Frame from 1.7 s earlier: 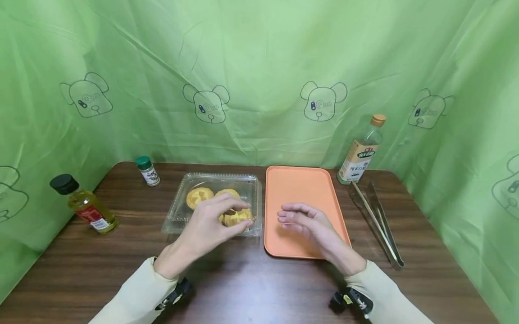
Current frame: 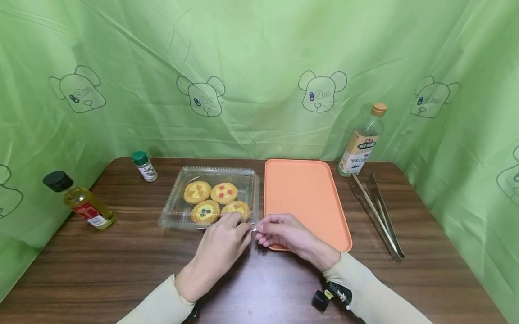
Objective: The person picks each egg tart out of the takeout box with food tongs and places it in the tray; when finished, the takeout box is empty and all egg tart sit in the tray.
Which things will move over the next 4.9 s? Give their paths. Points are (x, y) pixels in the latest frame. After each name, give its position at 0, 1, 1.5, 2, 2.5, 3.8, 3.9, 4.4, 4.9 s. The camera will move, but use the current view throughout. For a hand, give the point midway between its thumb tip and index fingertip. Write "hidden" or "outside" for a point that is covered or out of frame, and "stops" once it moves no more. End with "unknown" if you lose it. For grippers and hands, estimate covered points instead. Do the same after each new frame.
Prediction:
left hand: (248, 232) (243, 228) (245, 223) (241, 203) (244, 215) (203, 225) (198, 225) (174, 224) (167, 223)

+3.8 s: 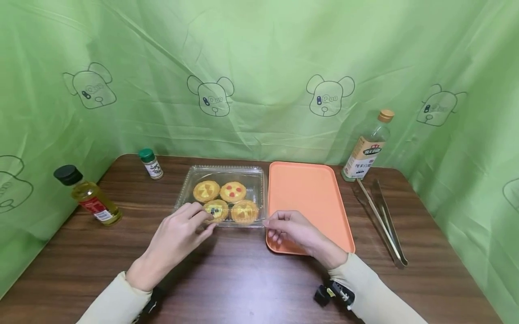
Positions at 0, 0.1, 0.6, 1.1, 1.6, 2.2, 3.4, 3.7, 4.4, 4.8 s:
left hand: (208, 224) (204, 224) (180, 223) (174, 221) (179, 221) (180, 220) (181, 205) (150, 183) (168, 142) (171, 125)

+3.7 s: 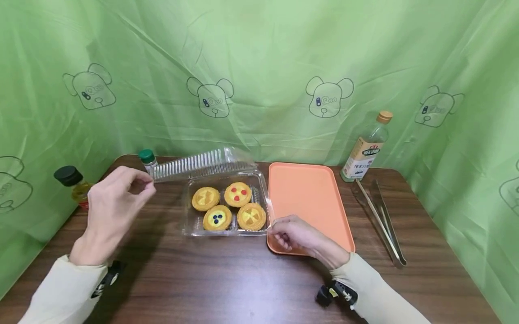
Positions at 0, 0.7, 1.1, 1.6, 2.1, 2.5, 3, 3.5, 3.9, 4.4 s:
clear plastic takeout box: (226, 198) (223, 198) (223, 197) (222, 200) (222, 206) (221, 211) stops
left hand: (150, 184) (168, 144) (172, 127) (180, 128) (191, 144) (195, 161) (194, 164) (175, 177) (184, 196) (183, 197)
right hand: (269, 237) (266, 235) (269, 233) (267, 238) (260, 248) (260, 254) stops

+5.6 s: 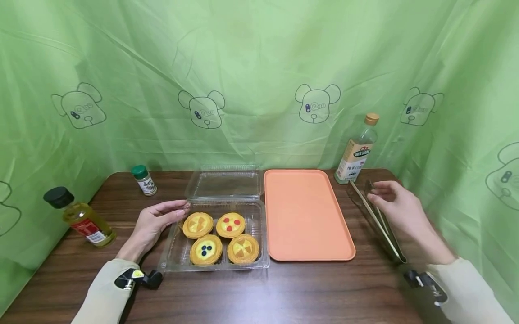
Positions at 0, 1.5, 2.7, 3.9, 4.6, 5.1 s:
metal food tongs: (378, 224) (378, 213) (307, 195) (265, 222) (265, 219) (260, 219)
right hand: (372, 190) (383, 212) (318, 202) (268, 223) (267, 219) (260, 219)

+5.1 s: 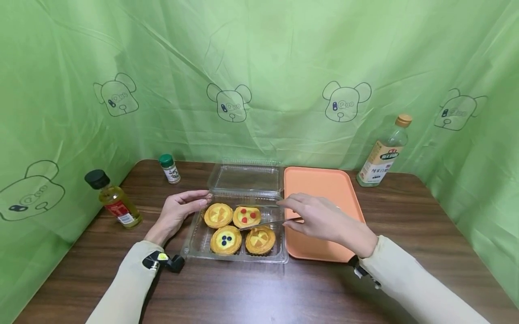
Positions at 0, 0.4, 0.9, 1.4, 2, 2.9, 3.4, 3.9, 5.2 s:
metal food tongs: (281, 215) (282, 213) (280, 211) (281, 212) (280, 212) (289, 203) (282, 207) (279, 211) (284, 210)

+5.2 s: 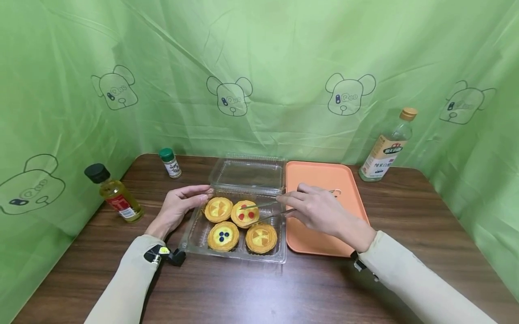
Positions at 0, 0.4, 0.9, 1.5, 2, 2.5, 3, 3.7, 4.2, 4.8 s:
metal food tongs: (285, 205) (284, 210) (282, 207) (288, 205) (314, 180) (336, 171) (336, 173) (336, 175) (334, 176) (303, 205)
egg tart with red berries: (245, 213) (246, 215) (246, 214) (249, 209) (271, 176) (300, 159) (301, 164) (301, 169) stops
right hand: (280, 210) (278, 213) (273, 211) (281, 208) (309, 184) (332, 170) (327, 170) (326, 173) (321, 175) (300, 207)

